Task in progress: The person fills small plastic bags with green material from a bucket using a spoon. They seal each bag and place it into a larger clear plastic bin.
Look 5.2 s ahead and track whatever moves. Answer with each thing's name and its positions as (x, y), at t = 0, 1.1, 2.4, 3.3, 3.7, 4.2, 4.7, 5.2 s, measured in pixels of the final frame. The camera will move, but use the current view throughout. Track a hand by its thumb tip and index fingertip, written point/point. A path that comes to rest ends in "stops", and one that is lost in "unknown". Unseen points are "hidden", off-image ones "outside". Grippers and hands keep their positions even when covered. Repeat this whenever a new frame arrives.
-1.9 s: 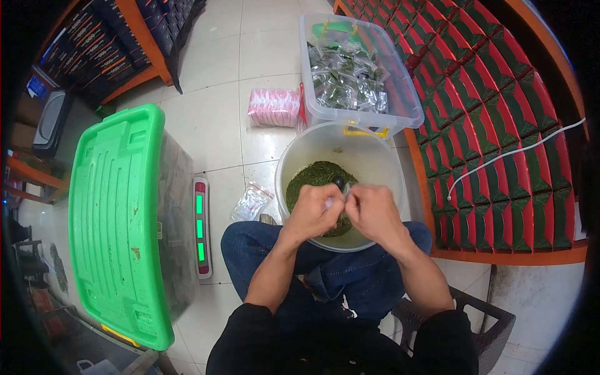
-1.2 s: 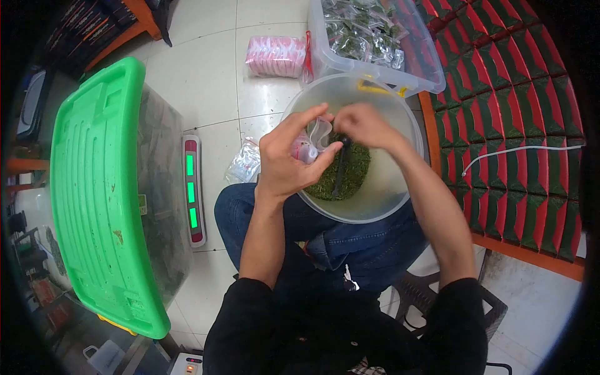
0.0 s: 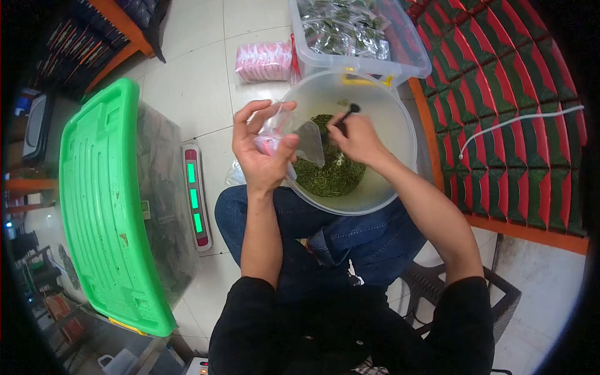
black long-handled spoon: (341, 120) (377, 100) (388, 120) hidden hidden hidden hidden (324, 129)
stack of small empty zip bags: (269, 144) (322, 137) (320, 130) (310, 141) (316, 147) (324, 163) (324, 166) (328, 175)
small clear zip bag: (304, 139) (335, 129) (332, 111) (347, 130) (346, 131) (325, 135) (305, 139) (286, 143)
small clear zip bag: hidden hidden hidden hidden hidden hidden (334, 151) (368, 134)
left hand: (305, 137)/(271, 102) (354, 156)/(332, 130) (332, 128)/(322, 97) (332, 123)/(329, 122) (344, 139)/(336, 113) (344, 178)/(330, 109) (341, 177)/(330, 118) (343, 184)/(358, 157)
right hand: (331, 126)/(334, 128) (368, 110)/(354, 111) (370, 122)/(370, 108) (369, 125)/(372, 103) (351, 122)/(352, 93) (332, 152)/(332, 141) (334, 149)/(335, 142) (383, 110)/(375, 106)

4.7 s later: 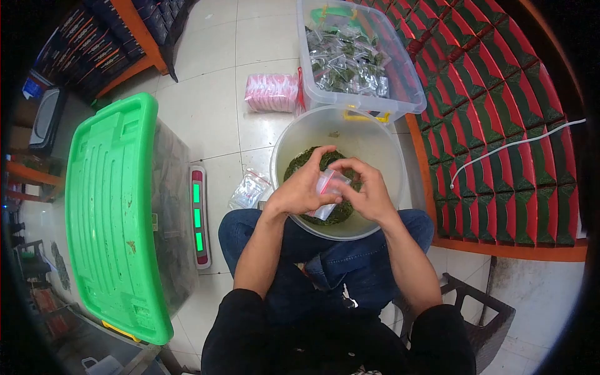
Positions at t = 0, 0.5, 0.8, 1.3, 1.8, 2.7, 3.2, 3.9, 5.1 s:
stack of small empty zip bags: (325, 195) (328, 204) (332, 187) (321, 182) (327, 185) (323, 183) (326, 185) (309, 176) (260, 159)
small clear zip bag: (310, 170) (294, 172) stops
small clear zip bag: (335, 182) (365, 167) (342, 178) (360, 173) (344, 168) (348, 176) (347, 179) (326, 166) (280, 150)
left hand: (340, 205)/(333, 151) (341, 211)/(355, 188) (358, 191)/(359, 173) (341, 196)/(341, 188) (343, 185)/(339, 182) (342, 185)/(341, 185) (345, 187)/(341, 191) (325, 170)/(328, 147) (298, 157)/(275, 126)
right hand: (334, 180)/(335, 174) (379, 146)/(372, 142) (351, 167)/(346, 167) (371, 155)/(371, 138) (341, 181)/(351, 188) (360, 164)/(362, 164) (347, 186)/(349, 197) (331, 167)/(339, 172) (310, 172)/(310, 172)

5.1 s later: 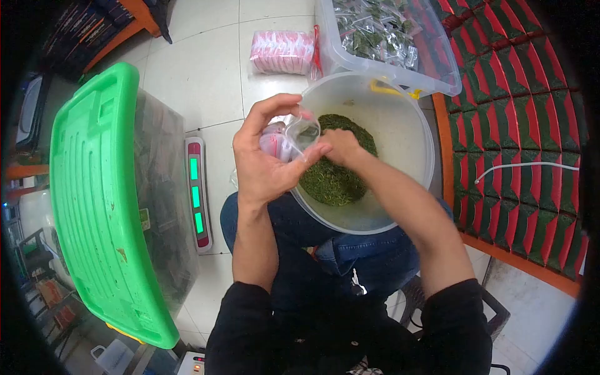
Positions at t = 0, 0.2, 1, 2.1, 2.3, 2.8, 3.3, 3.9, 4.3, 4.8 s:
black long-handled spoon: hidden hidden hidden (371, 102) (370, 102) (372, 122) (375, 146) (359, 138) (357, 143) (355, 146)
stack of small empty zip bags: (275, 145) (266, 145) (300, 148) hidden hidden hidden hidden hidden (356, 158) (310, 137)
small clear zip bag: (303, 134) (287, 135) (332, 192) (332, 191) (334, 189) (357, 158) (368, 142) (370, 164) (378, 143) (341, 121)
left hand: (327, 145)/(298, 101) (320, 154)/(289, 100) (336, 153)/(324, 121) (330, 179)/(330, 173) (329, 182)/(326, 177) (336, 153)/(338, 150) (350, 142)/(356, 134) (358, 164)/(370, 157) (379, 167)/(386, 120) (356, 143)/(339, 100)
right hand: (326, 147)/(325, 146) (321, 145)/(323, 141) (363, 143)/(358, 138) (378, 122)/(370, 116) (377, 121)/(370, 117) (374, 134)/(368, 132) (376, 122)/(385, 136) (377, 157)/(385, 157) (388, 144)/(399, 153) (354, 146)/(365, 138)

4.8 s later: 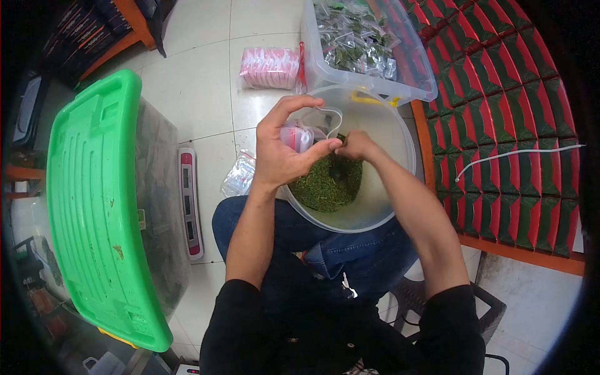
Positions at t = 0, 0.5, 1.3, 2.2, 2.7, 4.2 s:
black long-handled spoon: (338, 155) (337, 158) (334, 165) (428, 125) (337, 195) hidden
stack of small empty zip bags: (295, 139) (299, 130) (311, 139) (336, 154) (311, 152) (325, 161)
small clear zip bag: (322, 123) (324, 117) (336, 128) (351, 141) (356, 142) (351, 160)
left hand: (336, 143)/(320, 106) (336, 135)/(318, 99) (344, 145)/(331, 107) (357, 155)/(342, 123) (347, 151)/(338, 128) (360, 166)/(358, 140)
right hand: (337, 154)/(347, 147) (302, 162)/(301, 159) (328, 175)/(327, 182) (405, 129)/(407, 121) (368, 144)/(368, 137) (372, 130)/(373, 148)

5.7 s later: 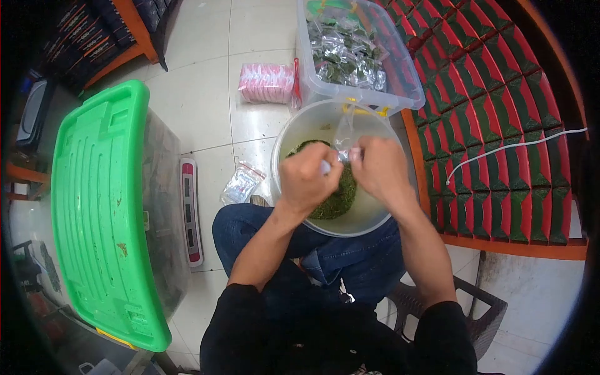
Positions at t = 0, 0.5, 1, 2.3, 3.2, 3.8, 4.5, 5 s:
stack of small empty zip bags: (324, 167) (280, 151) (285, 148) (314, 159) (310, 163) (329, 187) (327, 174) (326, 169)
small clear zip bag: (344, 139) (304, 137) (308, 135) (326, 142) (349, 160) hidden hidden hidden
small clear zip bag: hidden hidden hidden hidden hidden (340, 162) (339, 154) (343, 146)
left hand: (339, 157)/(333, 159) (318, 152)/(299, 118) (327, 155)/(302, 117) (338, 153)/(318, 123) (335, 148)/(338, 152) (348, 193)/(346, 151) (346, 173)/(341, 173) (338, 161)/(332, 163)
right hand: (354, 151)/(363, 155) (315, 158)/(320, 157) (303, 179)/(301, 177) (372, 127)/(377, 118) (342, 152)/(348, 126) (341, 157)/(341, 149) (345, 167)/(351, 175) (357, 155)/(365, 161)

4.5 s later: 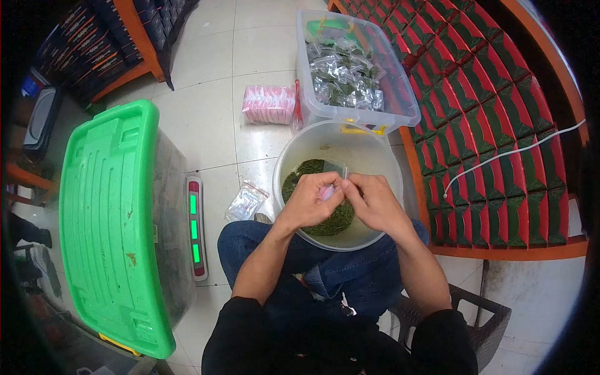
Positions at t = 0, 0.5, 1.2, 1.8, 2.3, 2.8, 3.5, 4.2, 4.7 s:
black long-handled spoon: hidden hidden hidden hidden hidden hidden (313, 210) (372, 162) (353, 152)
stack of small empty zip bags: (326, 192) (325, 187) (275, 165) (291, 171) (294, 169) (285, 169) (285, 167) (308, 172) (315, 179)
small clear zip bag: (337, 172) (341, 165) (294, 156) (307, 162) (311, 154) (305, 161) (306, 157) (325, 158) (330, 163)
left hand: (344, 190)/(339, 191) (336, 179)/(330, 182) (311, 168)/(291, 138) (324, 172)/(305, 140) (322, 174)/(302, 140) (318, 166)/(302, 136) (315, 164)/(300, 135) (333, 170)/(317, 139) (335, 172)/(322, 145)
right hand: (343, 185)/(349, 192) (354, 174)/(362, 179) (311, 178)/(310, 178) (312, 189)/(311, 190) (325, 222)/(315, 215) (328, 219)/(330, 217) (319, 215)/(319, 217) (375, 173)/(369, 163) (349, 178)/(342, 165)

